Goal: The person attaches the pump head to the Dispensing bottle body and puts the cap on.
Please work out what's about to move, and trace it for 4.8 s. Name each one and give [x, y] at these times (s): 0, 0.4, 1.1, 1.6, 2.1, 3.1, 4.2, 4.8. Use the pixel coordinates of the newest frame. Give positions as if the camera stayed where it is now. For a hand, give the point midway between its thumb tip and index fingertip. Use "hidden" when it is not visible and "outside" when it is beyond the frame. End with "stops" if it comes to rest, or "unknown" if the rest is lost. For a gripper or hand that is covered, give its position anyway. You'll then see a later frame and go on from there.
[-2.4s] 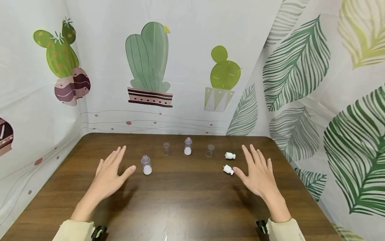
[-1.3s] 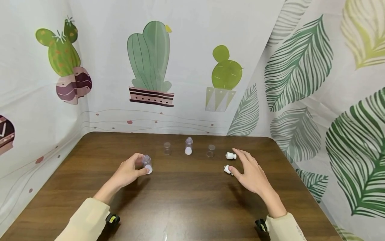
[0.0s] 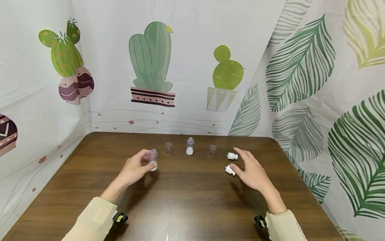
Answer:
clear dispensing bottle body: [153, 159] [160, 159] [170, 161] [175, 163] stops
white pump head: [230, 170] [230, 170] [230, 170] [230, 170] [229, 170] [228, 168] [197, 156] [194, 155]
left hand: [156, 160] [163, 161] [173, 163] [178, 165] stops
right hand: [234, 157] [234, 156] [231, 158] [232, 161] [232, 167] [229, 171] [197, 157] [194, 156]

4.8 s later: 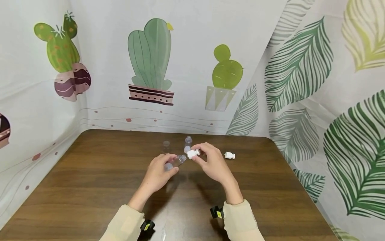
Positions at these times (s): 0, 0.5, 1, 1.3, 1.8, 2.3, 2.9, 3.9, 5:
right hand: [193, 155] [191, 158] [189, 160] [189, 161] [190, 161] [191, 160] [192, 163] stops

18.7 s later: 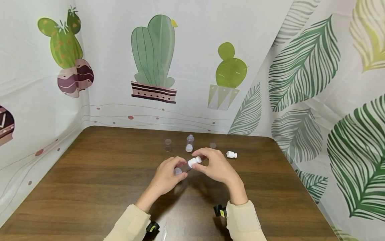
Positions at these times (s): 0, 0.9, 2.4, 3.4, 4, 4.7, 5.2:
right hand: [193, 163] [194, 164] [194, 163] [214, 142] [212, 144] [212, 147] [212, 143]

